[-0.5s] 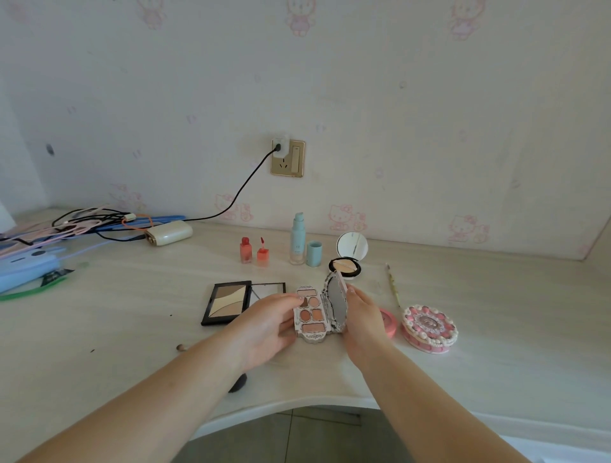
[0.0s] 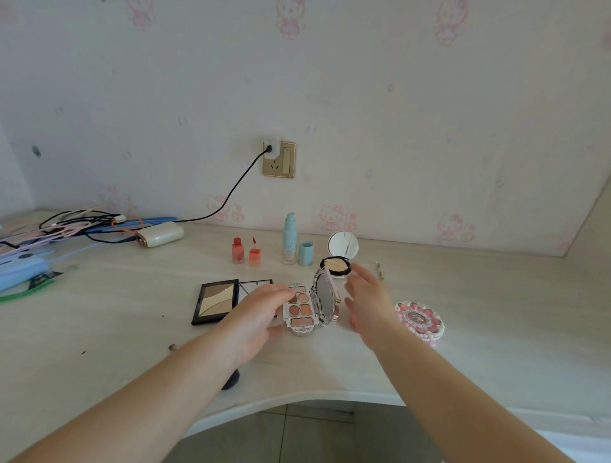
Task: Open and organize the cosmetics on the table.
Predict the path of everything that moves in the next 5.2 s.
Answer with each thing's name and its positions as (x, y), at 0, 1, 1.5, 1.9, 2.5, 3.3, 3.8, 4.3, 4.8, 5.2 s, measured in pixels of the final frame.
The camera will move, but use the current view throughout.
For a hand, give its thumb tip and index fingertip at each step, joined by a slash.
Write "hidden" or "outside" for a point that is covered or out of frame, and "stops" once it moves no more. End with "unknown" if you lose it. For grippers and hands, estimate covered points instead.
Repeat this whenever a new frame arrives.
round coral pink blush compact: (374, 316) (366, 307) (372, 290) (371, 298) (387, 308) (362, 309) stops
ornate pink and white powder compact: (419, 323) (419, 323) (419, 323) (419, 323) (419, 323) (419, 323) (419, 323) (426, 313) (464, 306) (496, 327)
left hand: (294, 294)/(298, 290) (376, 321)/(377, 292) (375, 287)/(392, 283) (381, 298)/(379, 281) (365, 309)/(378, 298) (358, 332)/(358, 321) (357, 333)/(357, 321) (400, 329)/(405, 321) (411, 301)/(437, 320) (425, 306)/(459, 325)
right hand: (350, 274)/(345, 261) (360, 305)/(359, 296) (372, 294)/(368, 285) (375, 298)/(362, 300) (422, 290)/(405, 279) (385, 280)/(365, 270) (381, 281)/(367, 271) (394, 329)/(411, 291) (411, 323)/(425, 277) (432, 352)/(430, 285)

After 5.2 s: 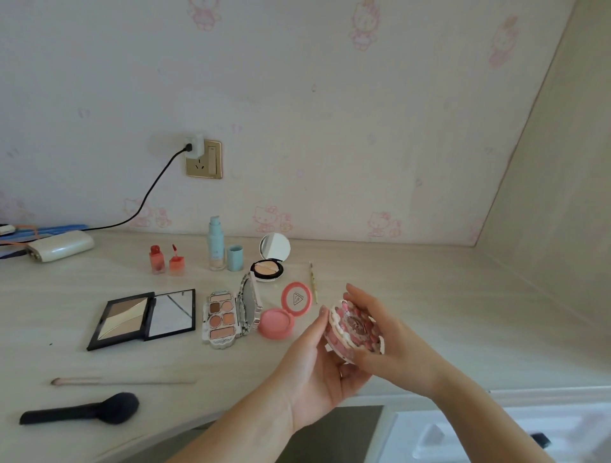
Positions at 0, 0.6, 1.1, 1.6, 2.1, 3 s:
ornate pink and white powder compact: (353, 331) (365, 328) (368, 325) (349, 313) (342, 312) (339, 300)
left hand: (337, 305)/(370, 321) (336, 307)/(370, 317) (340, 330)/(350, 325) (332, 322)/(333, 313) (327, 317)/(324, 308) (330, 319)/(332, 301)
right hand: (343, 351)/(343, 284) (384, 297)/(367, 290) (417, 290)/(396, 296) (386, 275)/(370, 285) (372, 270)/(357, 282) (369, 288)/(378, 274)

